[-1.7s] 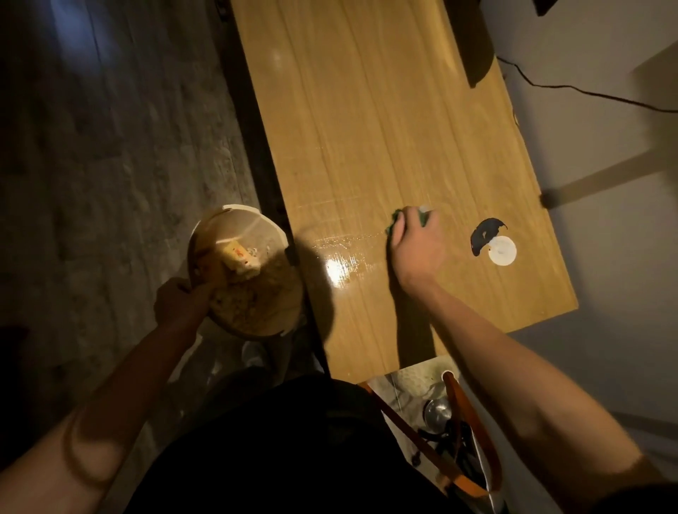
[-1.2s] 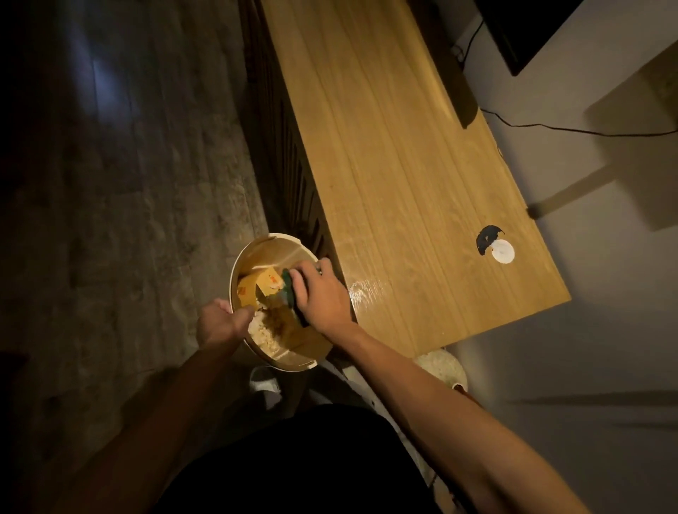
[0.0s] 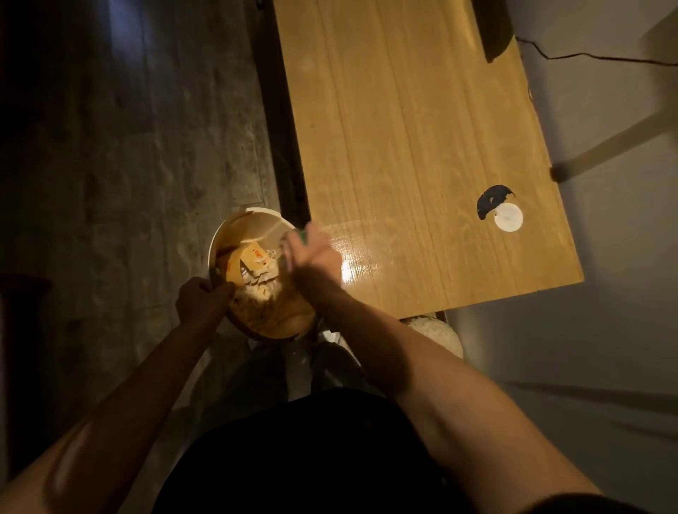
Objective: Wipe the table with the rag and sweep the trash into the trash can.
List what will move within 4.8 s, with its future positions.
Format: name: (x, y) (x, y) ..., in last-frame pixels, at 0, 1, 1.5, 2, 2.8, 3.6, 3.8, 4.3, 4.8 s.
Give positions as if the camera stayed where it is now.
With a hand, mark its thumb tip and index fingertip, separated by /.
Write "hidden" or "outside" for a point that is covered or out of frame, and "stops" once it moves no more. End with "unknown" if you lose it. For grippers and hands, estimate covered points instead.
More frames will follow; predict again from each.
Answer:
beige plastic trash can: (263, 274) (266, 298) (266, 296) (238, 291) (120, 215) (154, 39) (155, 9) outside (208, 70)
dark green rag: (298, 244) (540, 263) (469, 253) (262, 296) (163, 205) (181, 24) outside outside (214, 54)
left hand: (233, 286)/(220, 291) (236, 313)/(230, 316) (236, 305)/(229, 310) (204, 298)/(195, 304) (100, 222)/(80, 237) (124, 38)/(121, 40) (127, 8)/(125, 16) outside (186, 66)/(187, 71)
right hand: (285, 244)/(287, 238) (557, 242)/(551, 239) (471, 254)/(471, 246) (252, 301)/(255, 292) (170, 182)/(167, 178) outside/(186, 8) outside outside (212, 42)/(221, 50)

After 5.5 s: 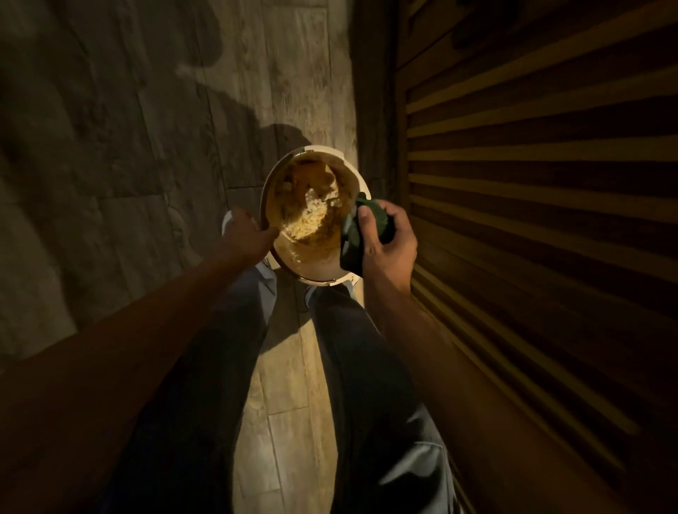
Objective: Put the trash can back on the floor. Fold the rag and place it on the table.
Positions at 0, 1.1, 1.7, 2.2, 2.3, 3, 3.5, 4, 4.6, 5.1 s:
beige plastic trash can: (316, 216) (346, 204) stops

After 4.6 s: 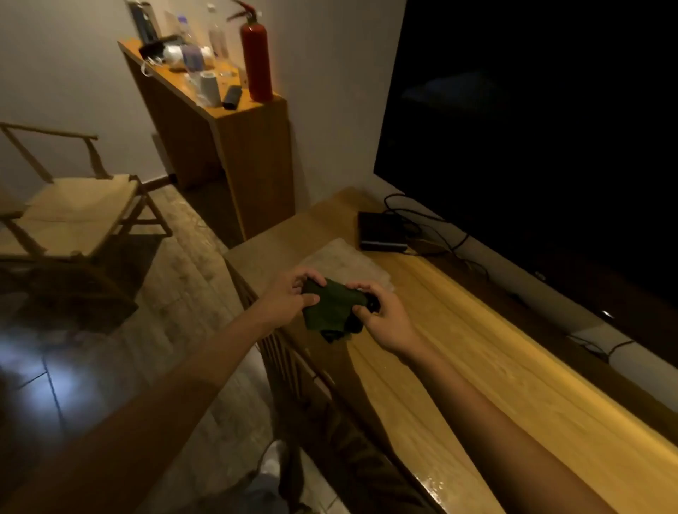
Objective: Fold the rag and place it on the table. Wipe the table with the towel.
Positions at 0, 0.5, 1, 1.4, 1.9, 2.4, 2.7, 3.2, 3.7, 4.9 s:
dark green rag: (334, 308) (298, 316) stops
light grey towel: (347, 267) (347, 267) (351, 283) (356, 285) (436, 304) (397, 390) (402, 388) (431, 362) (483, 309) (443, 453)
left hand: (317, 299)/(324, 286) (285, 304)/(292, 297) (311, 262)/(303, 256) (327, 265)/(325, 267) (409, 260)/(410, 258) (351, 370)/(345, 363) (389, 373)/(403, 354) (425, 340)/(434, 321) (473, 294)/(470, 290) (430, 452)/(446, 425)
right hand: (356, 306)/(347, 287) (318, 316)/(318, 306) (356, 297)/(367, 311) (364, 297)/(369, 302) (472, 311)/(470, 311) (415, 443)/(435, 450) (397, 377)/(413, 362) (430, 344)/(445, 329) (482, 298)/(487, 300) (440, 460)/(455, 438)

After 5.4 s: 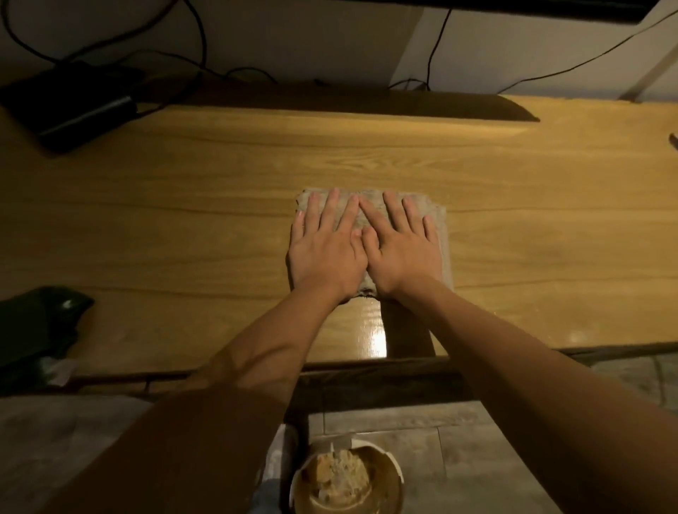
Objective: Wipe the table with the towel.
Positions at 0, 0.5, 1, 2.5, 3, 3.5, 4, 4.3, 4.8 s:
light grey towel: (369, 243) (373, 132) (379, 132) (443, 197) (424, 115) (433, 128) (521, 243) (573, 308) (522, 191)
left hand: (357, 225)/(351, 189) (362, 117)/(355, 105) (374, 119)/(369, 107) (436, 178)/(429, 149) (416, 129)/(405, 120) (429, 121)/(412, 110) (523, 237)/(506, 202) (570, 303)/(552, 261) (518, 174)/(507, 149)
right hand: (370, 225)/(368, 195) (374, 114)/(376, 107) (384, 119)/(385, 107) (445, 180)/(439, 155) (426, 114)/(427, 122) (442, 119)/(434, 107) (527, 237)/(514, 206) (577, 301)/(563, 264) (527, 178)/(518, 154)

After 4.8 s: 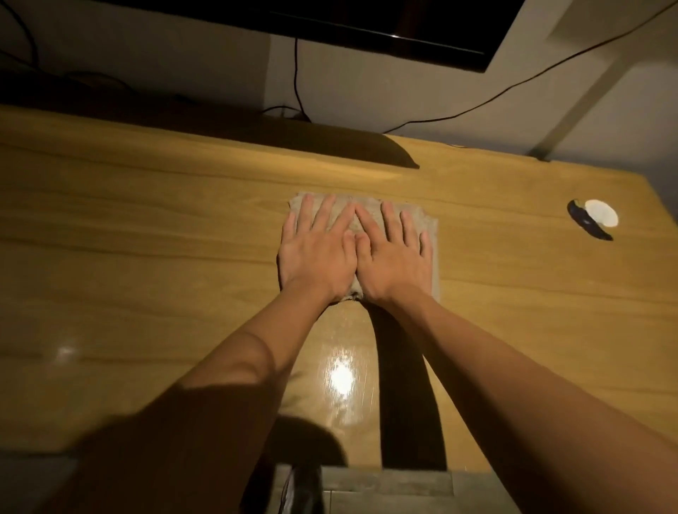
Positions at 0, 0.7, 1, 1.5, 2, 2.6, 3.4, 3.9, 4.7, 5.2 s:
light grey towel: (360, 247) (373, 167) (406, 244) (469, 420) (468, 266) (470, 173) (605, 418) (596, 373) (563, 200) (592, 247)
left hand: (348, 228)/(348, 196) (367, 156)/(352, 165) (403, 234)/(396, 201) (463, 411)/(453, 356) (468, 247)/(457, 217) (470, 157)/(461, 136) (606, 409)/(585, 357) (593, 355)/(574, 314) (560, 184)/(553, 164) (598, 238)/(583, 211)
right hand: (363, 232)/(364, 203) (385, 159)/(379, 160) (415, 236)/(412, 208) (479, 415)/(476, 367) (473, 252)/(468, 227) (479, 159)/(473, 144) (620, 417)/(608, 366) (610, 363)/(600, 323) (580, 187)/(571, 169) (609, 241)/(600, 218)

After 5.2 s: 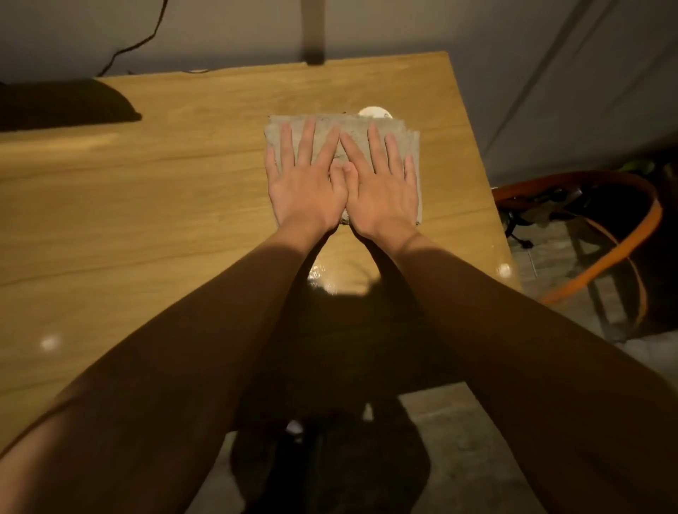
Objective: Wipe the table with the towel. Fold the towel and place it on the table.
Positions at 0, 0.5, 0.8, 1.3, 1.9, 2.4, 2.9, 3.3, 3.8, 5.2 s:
light grey towel: (343, 170) (412, 367) (413, 341) (413, 187) (405, 92) (438, 186) (476, 350) outside hidden outside
left hand: (336, 161)/(332, 128) (409, 369)/(401, 321) (408, 333)/(400, 287) (409, 169)/(401, 138) (408, 74)/(399, 50) (448, 204)/(443, 161) (430, 403)/(490, 360) outside unknown
right hand: (351, 161)/(351, 131) (422, 365)/(421, 321) (421, 329)/(423, 289) (424, 171)/(421, 140) (417, 70)/(413, 49) (450, 200)/(453, 162) (518, 413)/(506, 351) outside unknown

